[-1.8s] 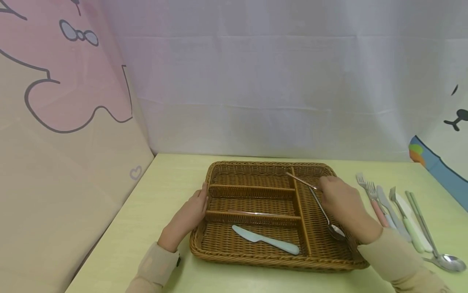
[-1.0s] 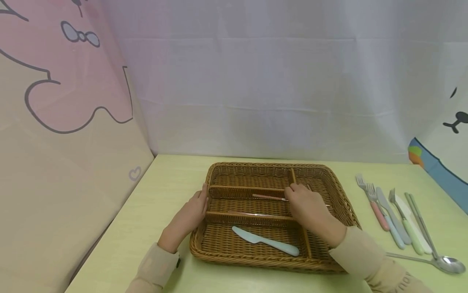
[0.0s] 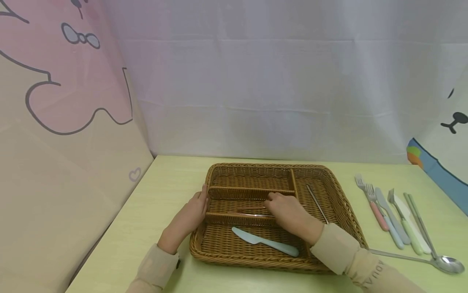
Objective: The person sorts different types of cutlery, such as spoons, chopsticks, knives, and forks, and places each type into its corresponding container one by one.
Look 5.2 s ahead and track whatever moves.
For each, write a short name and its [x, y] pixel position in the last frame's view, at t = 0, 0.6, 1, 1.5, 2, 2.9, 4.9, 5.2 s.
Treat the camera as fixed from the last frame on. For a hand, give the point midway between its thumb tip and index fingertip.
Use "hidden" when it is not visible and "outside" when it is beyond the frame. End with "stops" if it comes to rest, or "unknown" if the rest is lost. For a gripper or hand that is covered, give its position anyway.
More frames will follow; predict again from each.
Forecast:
right hand: [270, 209] [268, 217] [267, 220] [267, 218] [272, 207] [313, 185] unknown

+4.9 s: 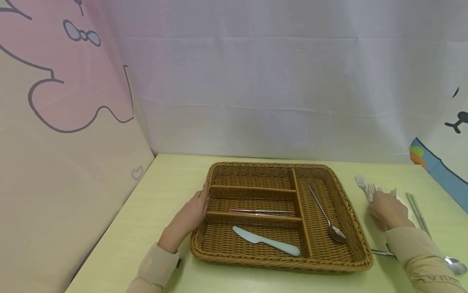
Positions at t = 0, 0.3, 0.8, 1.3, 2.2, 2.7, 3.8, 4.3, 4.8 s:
pink-handled fork: hidden [367, 199] [363, 190] [341, 177] [292, 173] [274, 177] [265, 184] [266, 185] hidden

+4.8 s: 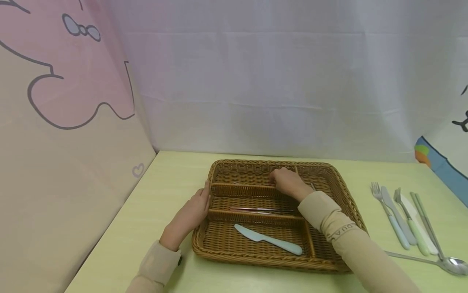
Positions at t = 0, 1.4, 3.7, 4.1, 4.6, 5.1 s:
blue-handled fork: [391, 215] [391, 215] hidden [370, 188] [352, 175] [324, 169]
right hand: [273, 184] [325, 169] unknown

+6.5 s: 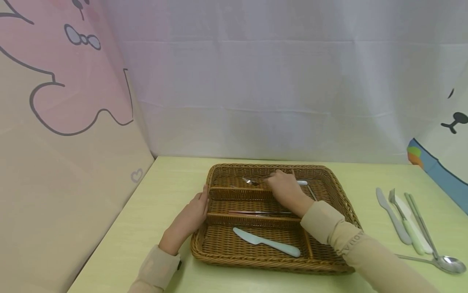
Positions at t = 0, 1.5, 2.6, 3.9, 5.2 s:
blue-handled fork: [272, 181] [262, 186] hidden hidden hidden
right hand: [268, 185] [258, 186] [260, 191] [293, 174] [373, 193]

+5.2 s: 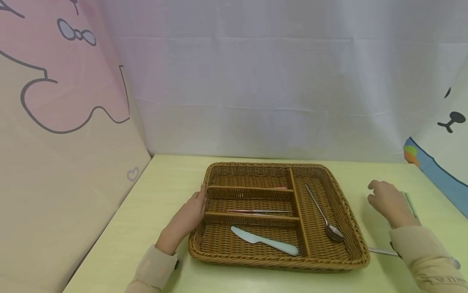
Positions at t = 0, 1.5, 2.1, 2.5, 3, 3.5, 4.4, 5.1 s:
grey plastic knife: hidden hidden [380, 201] [378, 198] [364, 190] [338, 186] [289, 206] [270, 232]

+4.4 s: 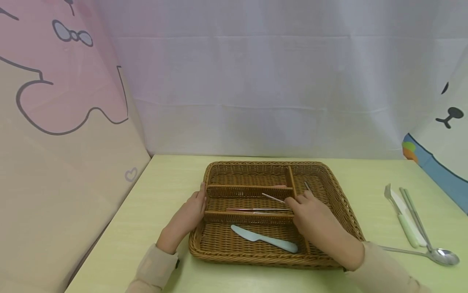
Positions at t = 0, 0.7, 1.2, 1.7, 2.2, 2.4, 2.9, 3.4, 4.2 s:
grey plastic knife: [288, 204] [269, 230] [263, 246] [261, 247] [260, 252] stops
right hand: [291, 210] [266, 233] [264, 247] [265, 249] [268, 246] [274, 241] [299, 221] [336, 214] [378, 233]

